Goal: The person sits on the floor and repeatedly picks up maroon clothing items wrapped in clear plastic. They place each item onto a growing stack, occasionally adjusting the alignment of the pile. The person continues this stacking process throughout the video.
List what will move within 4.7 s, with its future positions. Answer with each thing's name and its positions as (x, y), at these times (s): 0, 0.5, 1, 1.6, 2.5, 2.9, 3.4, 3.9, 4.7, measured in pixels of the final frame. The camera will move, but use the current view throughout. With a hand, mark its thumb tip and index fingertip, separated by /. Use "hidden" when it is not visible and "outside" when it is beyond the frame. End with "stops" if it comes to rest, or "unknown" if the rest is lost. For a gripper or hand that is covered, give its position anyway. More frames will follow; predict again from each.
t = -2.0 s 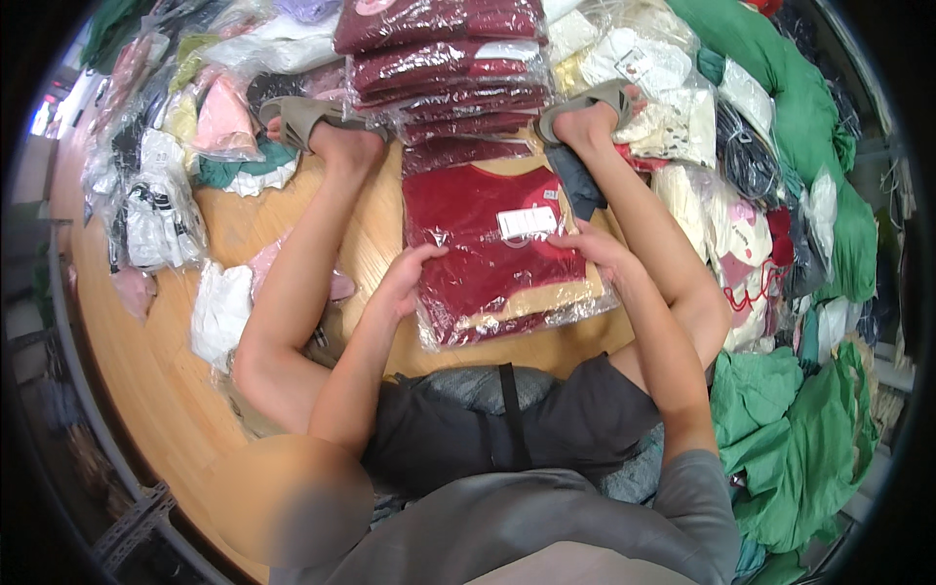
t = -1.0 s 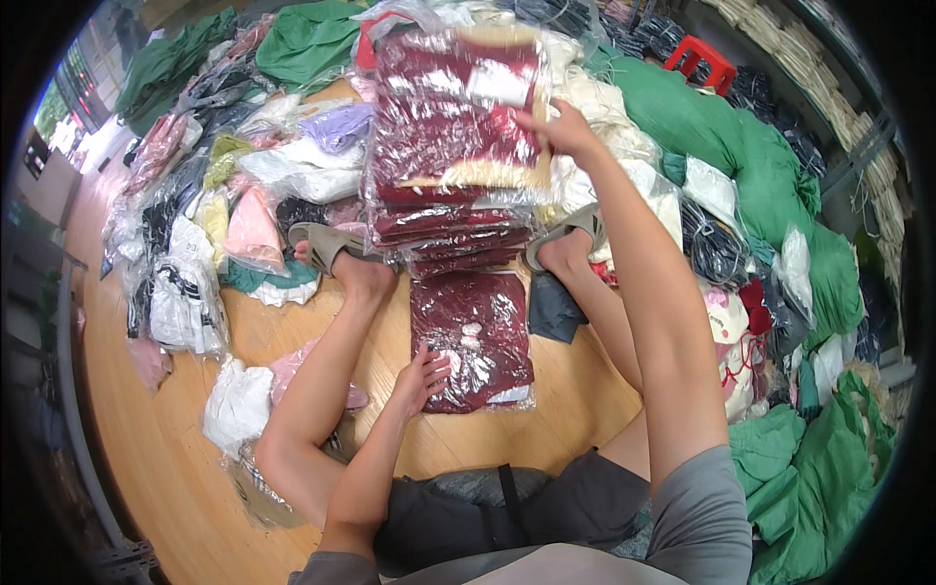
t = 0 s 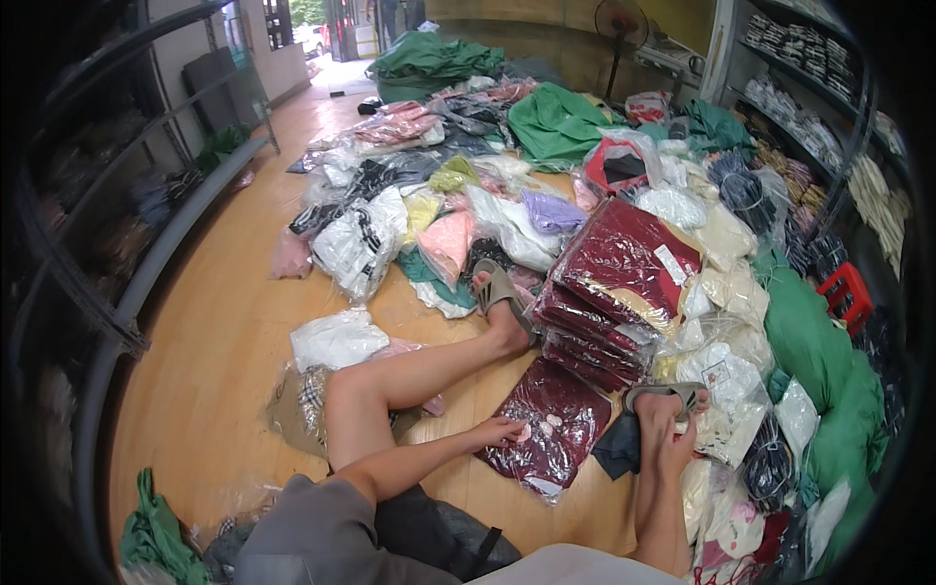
bagged maroon garment with tan trim: (629, 263) (629, 263) (629, 263) (629, 263) (629, 263) (627, 269) (626, 282) (602, 315) (537, 443)
left hand: (520, 419)/(520, 429) (492, 343)/(489, 345) (510, 285)/(501, 275) (547, 232)/(534, 246) (552, 226)/(542, 244) (592, 253)/(575, 248) (601, 236)/(597, 258) (602, 235)/(603, 254) (596, 249)/(588, 263)
right hand: (671, 421)/(689, 412) (660, 419)/(676, 411) (665, 424)/(678, 417) (657, 426)/(670, 417) (541, 481)/(555, 453) (610, 430)/(612, 425) (683, 337)/(683, 338) (701, 348)/(667, 342) (578, 462)/(580, 460)

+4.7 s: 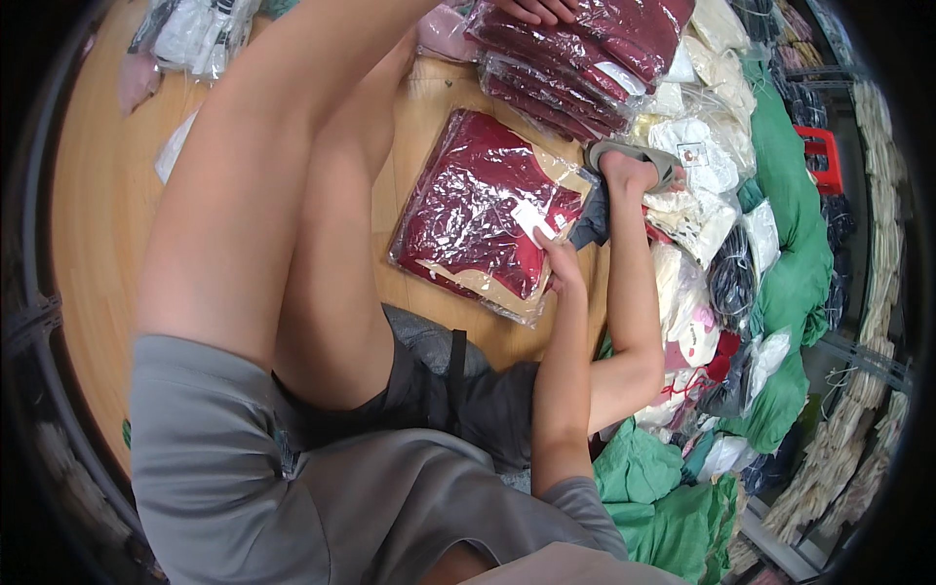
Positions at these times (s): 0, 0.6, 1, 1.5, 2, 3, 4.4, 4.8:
bagged maroon garment with pink tag: (600, 26) (598, 0) (603, 40) (591, 80) (504, 203) (494, 206) hidden hidden
bagged maroon garment with pink tag: hidden hidden hidden hidden (577, 42) (583, 16) (492, 215) (495, 214)
left hand: outside outside (580, 20)/(564, 33) outside/(569, 3) outside outside (554, 4)/outside (550, 6)/outside
right hand: (537, 229)/(536, 224) (564, 210)/(588, 216) (668, 193)/(631, 164) (676, 168)/(647, 143) (539, 251)/(533, 240) (650, 135)/(646, 134) (547, 253)/(531, 252) (642, 147)/(655, 142)

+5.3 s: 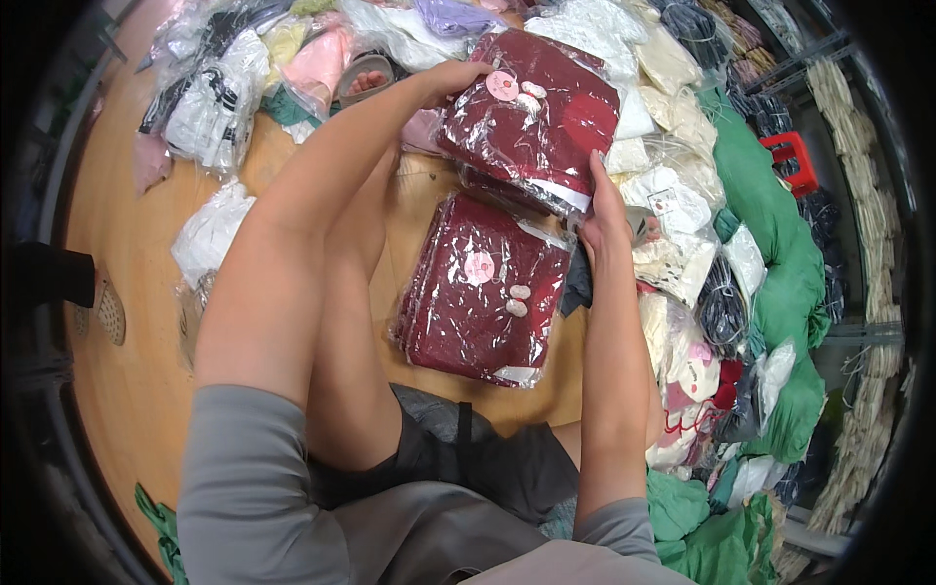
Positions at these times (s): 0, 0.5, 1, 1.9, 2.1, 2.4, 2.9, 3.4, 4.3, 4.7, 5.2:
bagged maroon garment with pink tag: (529, 123) (518, 252) (489, 295) (486, 297) (486, 297) (486, 297) (486, 297) hidden hidden hidden hidden
bagged maroon garment with pink tag: hidden (538, 102) (531, 121) (533, 113) (525, 107) (518, 133) (514, 275) (509, 299) (493, 300) (478, 316) (478, 316)
bagged maroon garment with pink tag: hidden hidden hidden hidden hidden hidden (551, 131) (551, 131) (540, 124) (535, 148) (532, 229)
left hand: (499, 70)/(491, 88) (532, 75)/(518, 88) (507, 89)/(501, 97) (500, 83)/(472, 92) (478, 60)/(450, 75) (479, 40)/(486, 74) (528, 71)/(510, 98) (502, 97)/(481, 101) (491, 97)/(491, 112) (491, 121)/(481, 132) (506, 67)/(489, 101)
right hand: (596, 157)/(581, 156) (560, 305)/(560, 293) (547, 329)/(539, 335) (580, 221)/(584, 214) (577, 159)/(571, 162) (576, 161)/(558, 161) (576, 304)/(566, 290) (549, 314)/(551, 306) (546, 298)/(584, 282) (619, 220)/(587, 210) (591, 291)/(577, 267)

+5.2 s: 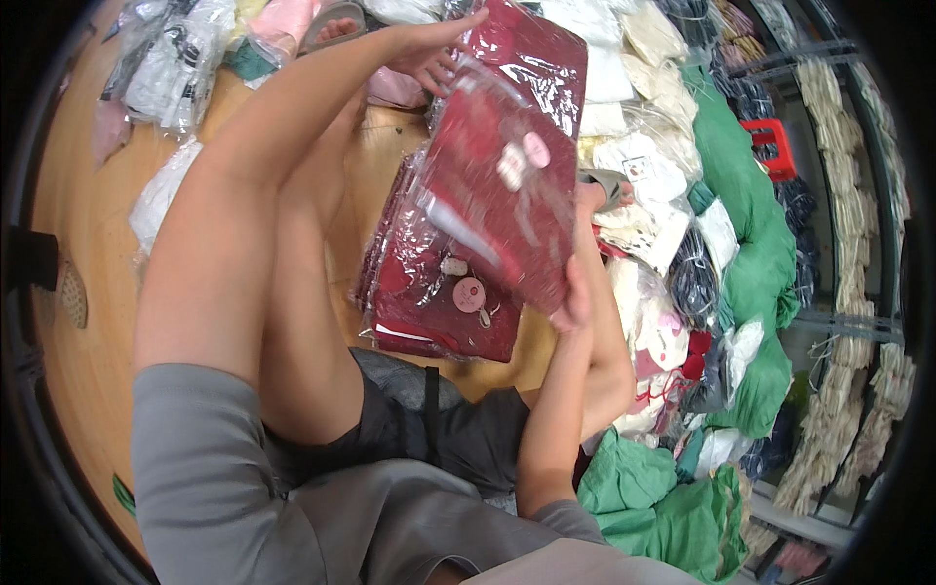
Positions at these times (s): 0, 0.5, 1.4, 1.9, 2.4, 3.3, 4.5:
bagged maroon garment with pink tag: (500, 183) (468, 257) (460, 262) (471, 256) (471, 256) hidden hidden
bagged plain maroon garment: (529, 56) (529, 56) (529, 56) (543, 82) (531, 228) (516, 282) (476, 264)
left hand: (481, 16)/(460, 53) (486, 118)/(453, 124) (480, 126)/(518, 102) (495, 110)/(518, 114) (444, 246)/(478, 251) (422, 358)/(450, 351) (493, 111)/(501, 98)
right hand: (561, 250)/(546, 225) (537, 283)/(521, 277) (509, 277)/(515, 272) (445, 290)/(478, 254) (446, 282)/(472, 252) (568, 265)/(556, 238) (456, 260)/(477, 230)

